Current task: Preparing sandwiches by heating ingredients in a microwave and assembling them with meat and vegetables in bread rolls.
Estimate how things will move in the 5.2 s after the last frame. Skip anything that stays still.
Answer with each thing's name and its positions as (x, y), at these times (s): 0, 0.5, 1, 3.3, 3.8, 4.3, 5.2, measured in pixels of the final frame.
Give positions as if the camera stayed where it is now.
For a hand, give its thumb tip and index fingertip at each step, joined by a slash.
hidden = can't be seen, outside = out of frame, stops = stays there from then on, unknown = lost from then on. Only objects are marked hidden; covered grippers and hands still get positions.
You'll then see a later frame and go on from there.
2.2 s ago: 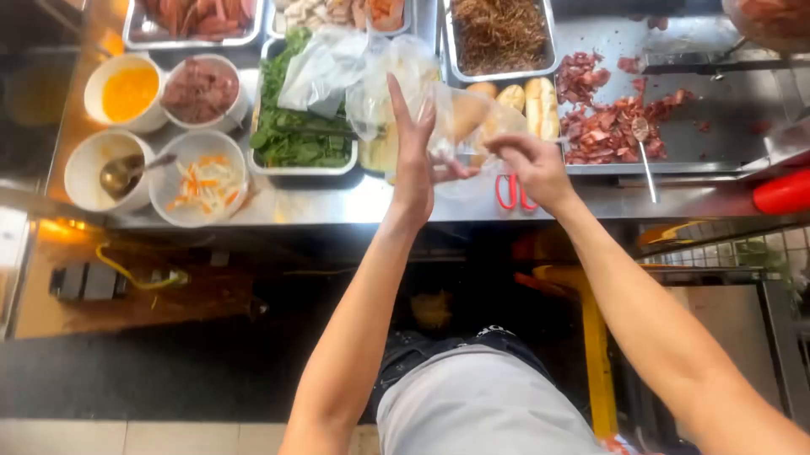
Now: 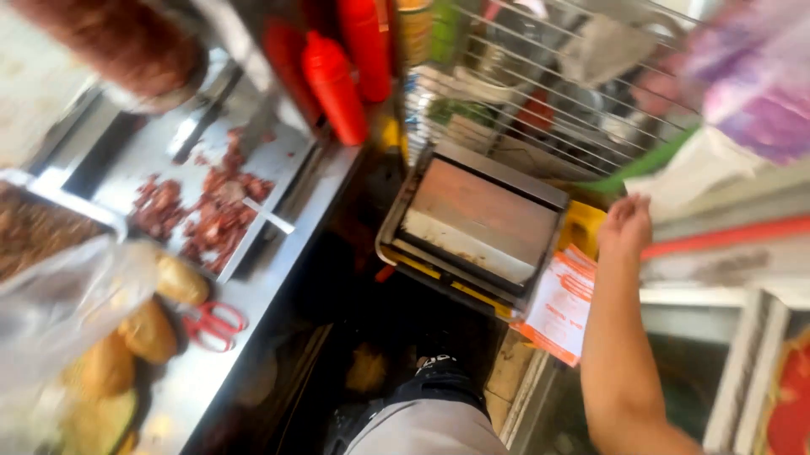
white plastic carrier bag: (696, 171) (116, 437) outside hidden hidden hidden hidden
left hand: (63, 296)/outside outside outside outside outside outside unknown
right hand: (641, 194)/(644, 196) (134, 439)/(135, 452) outside outside outside outside outside

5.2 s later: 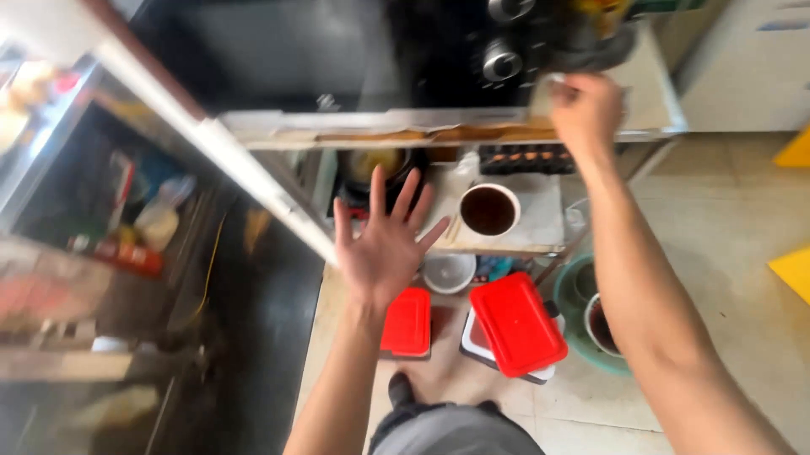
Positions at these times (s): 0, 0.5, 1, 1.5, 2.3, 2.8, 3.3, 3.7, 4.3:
small white tissue: (556, 80) (389, 243) (430, 209) (434, 202) (416, 218) (410, 216) (404, 217) (402, 256) (580, 93)
left hand: (337, 199)/(380, 168) (344, 192)/(395, 159) (399, 215)/(434, 200) (438, 211)/(443, 199) (409, 217)/(424, 228) (407, 221)/(415, 244) (405, 222)/(415, 247) (394, 255)/(392, 255) (273, 256)/(292, 254)
right hand: (554, 86)/(561, 84) (391, 261)/(381, 250) (432, 216)/(441, 209) (454, 204)/(442, 197) (407, 230)/(410, 221) (408, 230)/(413, 224) (401, 244)/(399, 215) (391, 265)/(398, 247) (574, 99)/(586, 88)

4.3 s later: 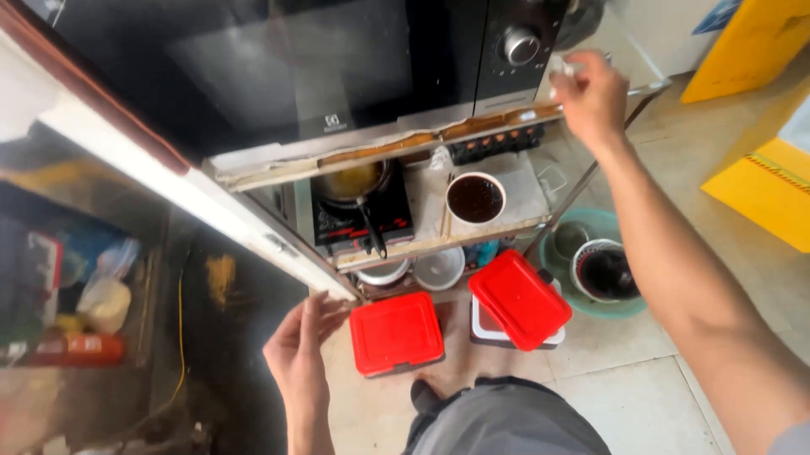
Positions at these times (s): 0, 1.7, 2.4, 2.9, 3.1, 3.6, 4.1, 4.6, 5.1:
small white tissue: (561, 67) hidden (564, 73) (576, 63) (580, 62) (566, 71) (566, 70) (567, 70) (571, 64)
right hand: (557, 74)/(564, 62) (556, 59)/(561, 51) (555, 72)/(550, 64) (556, 63)/(553, 58) (559, 55)/(559, 49) (565, 58)/(558, 53) (562, 58)/(559, 54) stops

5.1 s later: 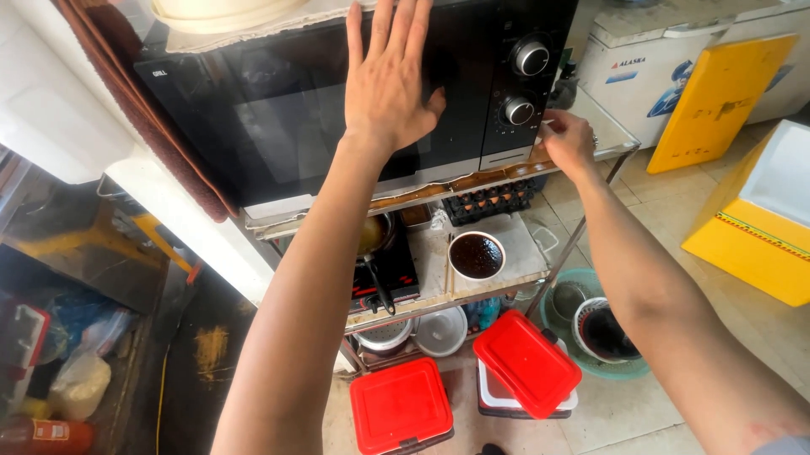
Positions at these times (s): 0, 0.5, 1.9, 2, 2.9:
left hand: (441, 90)/outside (442, 91)/outside (424, 99)/outside (424, 99)/outside (426, 88)/outside

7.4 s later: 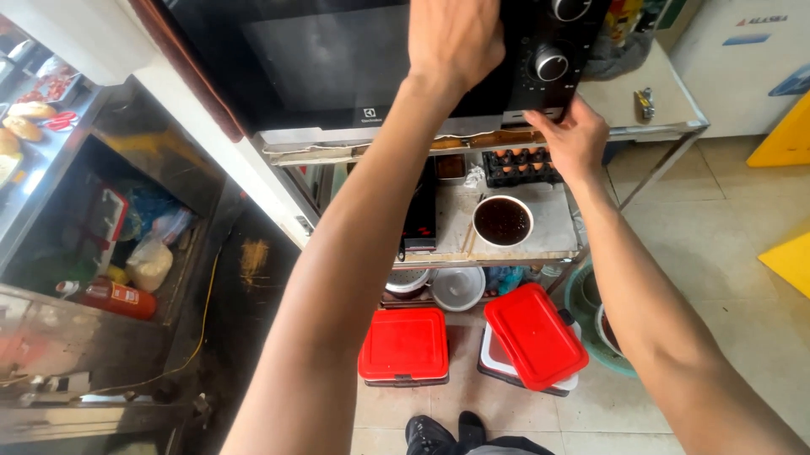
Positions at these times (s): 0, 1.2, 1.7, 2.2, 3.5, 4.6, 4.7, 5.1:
black microwave door: (342, 61) (122, 228) (101, 278) hidden hidden hidden hidden hidden
white foam takeaway box: hidden (390, 26) (276, 146) (147, 282) outside outside outside outside
right hand: (525, 115)/(541, 95) outside/(415, 5) unknown

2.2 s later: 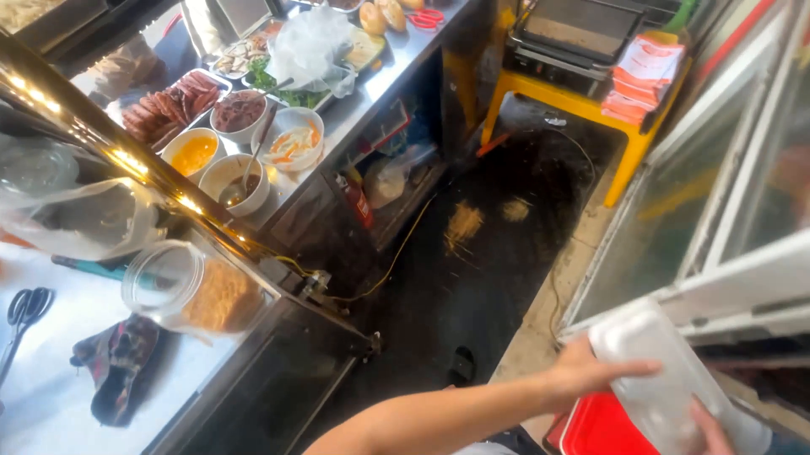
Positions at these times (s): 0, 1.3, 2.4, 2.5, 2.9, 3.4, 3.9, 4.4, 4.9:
white plastic carrier bag: (308, 48) (308, 48) (291, 31) (297, 33) outside outside outside outside outside
white foam takeaway box: (658, 377) (336, 36) (300, 35) (302, 34) outside outside outside outside outside
left hand: (654, 365)/(637, 341) outside (288, 35)/(256, 31) (275, 39)/(255, 32) outside outside outside unknown

